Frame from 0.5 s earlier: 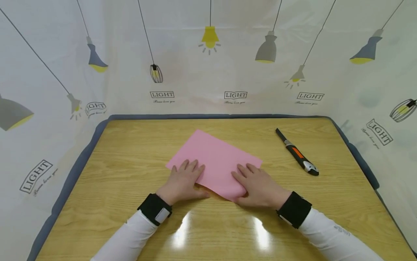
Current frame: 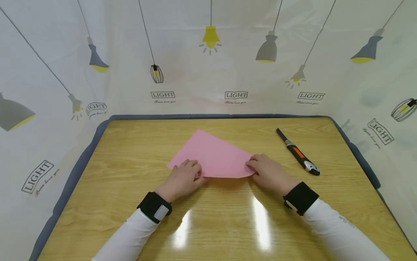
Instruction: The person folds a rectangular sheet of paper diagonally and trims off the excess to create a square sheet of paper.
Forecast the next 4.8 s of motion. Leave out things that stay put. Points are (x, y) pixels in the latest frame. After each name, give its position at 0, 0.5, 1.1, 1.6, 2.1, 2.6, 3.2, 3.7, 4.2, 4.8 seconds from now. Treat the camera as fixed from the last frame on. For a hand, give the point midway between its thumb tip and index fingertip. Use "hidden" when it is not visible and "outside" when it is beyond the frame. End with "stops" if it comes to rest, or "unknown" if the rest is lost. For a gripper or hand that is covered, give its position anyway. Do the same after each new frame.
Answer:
pink sheet of paper: (215, 157) (212, 155) (213, 155) (211, 155) (211, 154) (212, 154) (211, 150) stops
left hand: (204, 175) (205, 174) (202, 166) (199, 161) (199, 159) (203, 154) (220, 164) (217, 160) stops
right hand: (247, 168) (251, 163) (251, 161) (251, 161) (251, 159) (248, 160) (248, 160) (246, 156) (244, 155) (240, 162)

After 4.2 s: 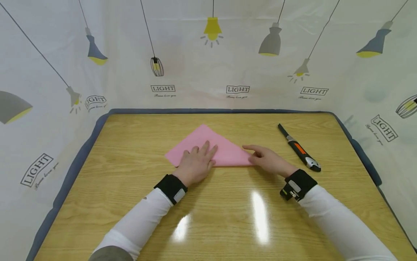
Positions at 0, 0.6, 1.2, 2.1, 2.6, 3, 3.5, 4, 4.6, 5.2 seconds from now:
right hand: (245, 150) (241, 158) (242, 154) (248, 157) (248, 157) (250, 157) (251, 158) (252, 159) (250, 162) (253, 159)

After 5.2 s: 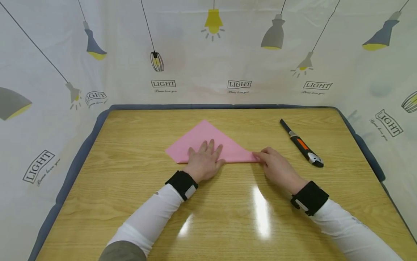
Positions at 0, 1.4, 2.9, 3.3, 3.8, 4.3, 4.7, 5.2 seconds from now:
right hand: (255, 155) (250, 158) (223, 167) (223, 167) (223, 167) (223, 167) (225, 167) (251, 166)

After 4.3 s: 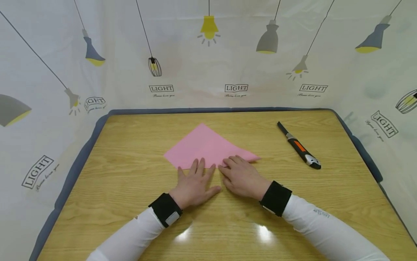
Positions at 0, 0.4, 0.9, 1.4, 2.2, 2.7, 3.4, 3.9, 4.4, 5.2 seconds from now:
pink sheet of paper: (205, 148) (205, 148) (206, 148) (214, 150) (226, 153) (228, 155) (229, 153) (227, 155) (226, 155) (227, 129)
right hand: (221, 170) (223, 170) (249, 168) (260, 169) (243, 152) (243, 145) (241, 138) (241, 145) (242, 150) (247, 126)

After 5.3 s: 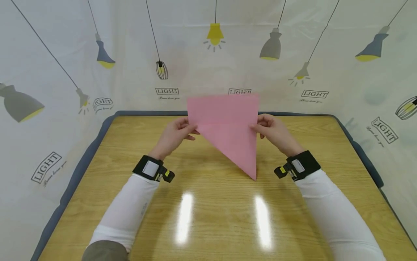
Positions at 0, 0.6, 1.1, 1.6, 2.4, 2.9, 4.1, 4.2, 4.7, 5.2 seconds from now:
pink sheet of paper: (230, 125) (230, 122) (230, 124) (230, 126) (232, 135) (234, 145) (226, 147) (226, 147) (225, 148) (222, 149)
left hand: (198, 125) (196, 120) (197, 122) (197, 127) (195, 128) (192, 128) (199, 131) (200, 132) (205, 136) (215, 135)
right hand: (249, 125) (247, 121) (249, 124) (249, 125) (249, 124) (252, 124) (244, 132) (244, 132) (240, 131) (233, 133)

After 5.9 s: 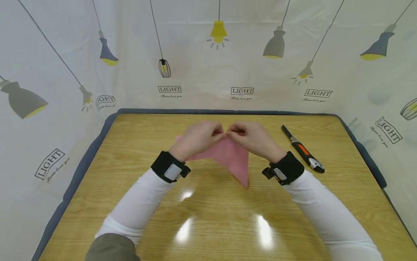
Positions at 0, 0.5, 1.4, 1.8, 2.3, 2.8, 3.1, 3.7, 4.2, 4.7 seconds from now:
pink sheet of paper: (224, 149) (222, 148) (219, 145) (221, 145) (220, 144) (220, 145) (220, 145) (220, 142) stops
left hand: (225, 137) (220, 137) (227, 128) (225, 132) (225, 133) (223, 135) (222, 136) (216, 138) (211, 138) (206, 137)
right hand: (227, 135) (236, 132) (233, 129) (234, 131) (235, 129) (233, 134) (233, 135) (236, 133) (238, 132) (242, 130)

